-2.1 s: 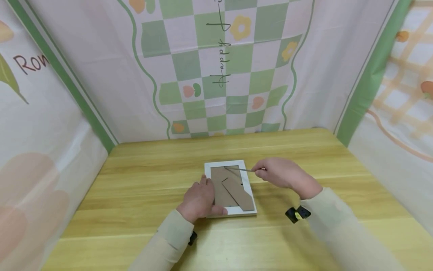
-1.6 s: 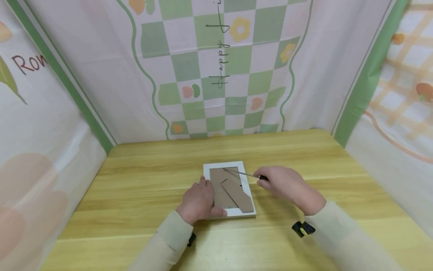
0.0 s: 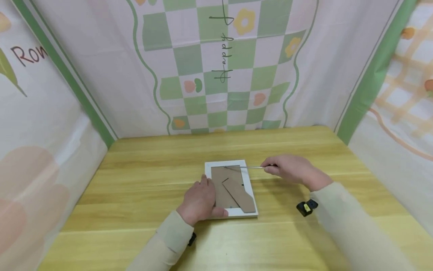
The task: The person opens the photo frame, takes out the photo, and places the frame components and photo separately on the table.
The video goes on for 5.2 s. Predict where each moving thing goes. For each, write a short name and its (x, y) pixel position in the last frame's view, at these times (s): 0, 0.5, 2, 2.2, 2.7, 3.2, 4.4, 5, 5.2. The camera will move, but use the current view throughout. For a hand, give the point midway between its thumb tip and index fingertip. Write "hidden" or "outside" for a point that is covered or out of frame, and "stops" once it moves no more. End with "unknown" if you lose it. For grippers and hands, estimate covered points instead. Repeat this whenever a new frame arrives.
screwdriver with black handle: (262, 167) (262, 166) (261, 164) (261, 161) (262, 158) (264, 163) (261, 159) stops
right hand: (272, 169) (272, 168) (273, 166) (272, 163) (272, 159) (276, 165) (278, 160) (276, 155) (277, 156)

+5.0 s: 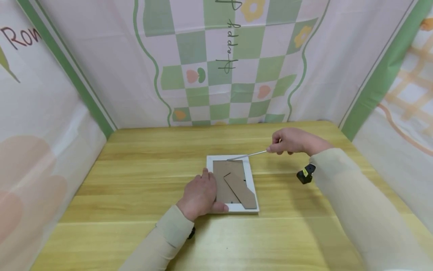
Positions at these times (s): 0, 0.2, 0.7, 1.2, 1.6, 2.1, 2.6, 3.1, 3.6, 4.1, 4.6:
screwdriver with black handle: (265, 151) (266, 152) (269, 156) (269, 156) (264, 158) (261, 159) (263, 163) (264, 167) (265, 170) (262, 170) (260, 170)
left hand: (229, 191) (229, 192) (229, 192) (229, 192) (230, 193) (232, 199) (231, 205) (232, 209) (227, 186) (225, 190) (224, 191)
right hand: (281, 151) (282, 151) (284, 160) (284, 162) (278, 164) (273, 166) (274, 171) (277, 175) (278, 179) (274, 179) (272, 178)

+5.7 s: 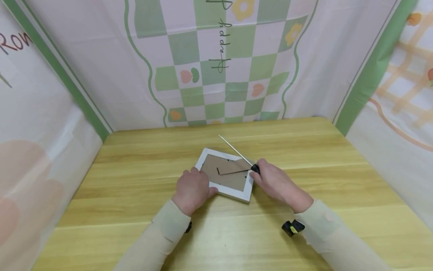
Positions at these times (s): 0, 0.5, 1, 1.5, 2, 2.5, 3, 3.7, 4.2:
left hand: (217, 189) (215, 190) (217, 190) (218, 186) (218, 182) (220, 179) stops
right hand: (263, 172) (261, 172) (262, 173) (263, 174) (265, 173) (269, 167) (274, 168) (268, 173) (269, 178)

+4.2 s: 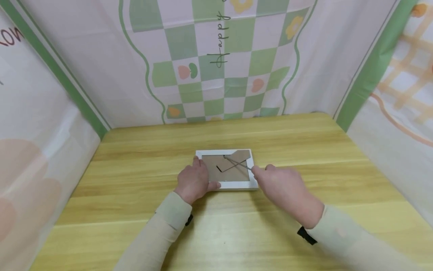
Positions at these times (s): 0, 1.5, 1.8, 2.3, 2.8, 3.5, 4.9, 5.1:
screwdriver with black handle: (253, 170) (257, 167) (255, 169) (257, 163) (257, 153) (258, 156) (256, 148) (254, 147)
right hand: (269, 175) (267, 169) (266, 173) (267, 166) (267, 154) (268, 158) (267, 152) (266, 149)

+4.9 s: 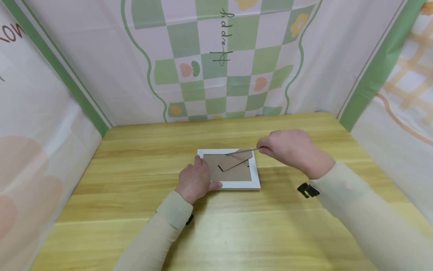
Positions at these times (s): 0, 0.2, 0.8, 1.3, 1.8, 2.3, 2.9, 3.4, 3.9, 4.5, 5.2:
screwdriver with black handle: (258, 148) (257, 147) (259, 142) (260, 148) (259, 148) (260, 143) (261, 145) (270, 145) (267, 148) (260, 155) (256, 155)
left hand: (220, 173) (220, 174) (220, 174) (220, 174) (220, 173) (220, 173) (220, 174) (220, 174) (222, 179) stops
right hand: (270, 152) (269, 149) (268, 143) (270, 151) (269, 150) (271, 143) (272, 145) (280, 150) (282, 156) (272, 163) (268, 161)

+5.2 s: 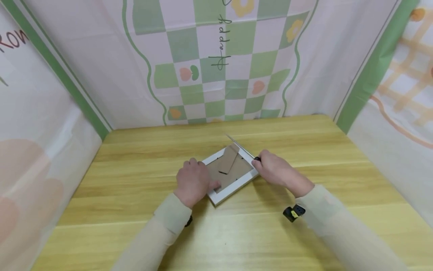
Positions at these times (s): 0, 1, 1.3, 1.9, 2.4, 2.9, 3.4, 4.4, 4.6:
screwdriver with black handle: (254, 157) (249, 152) (248, 152) (244, 151) (242, 151) (245, 150) (257, 155) (256, 168) (256, 169)
left hand: (219, 181) (222, 190) (225, 191) (227, 192) (228, 193) (228, 190) (228, 183) (232, 181) (232, 180)
right hand: (266, 162) (261, 158) (260, 158) (256, 157) (253, 156) (257, 155) (266, 157) (267, 173) (267, 173)

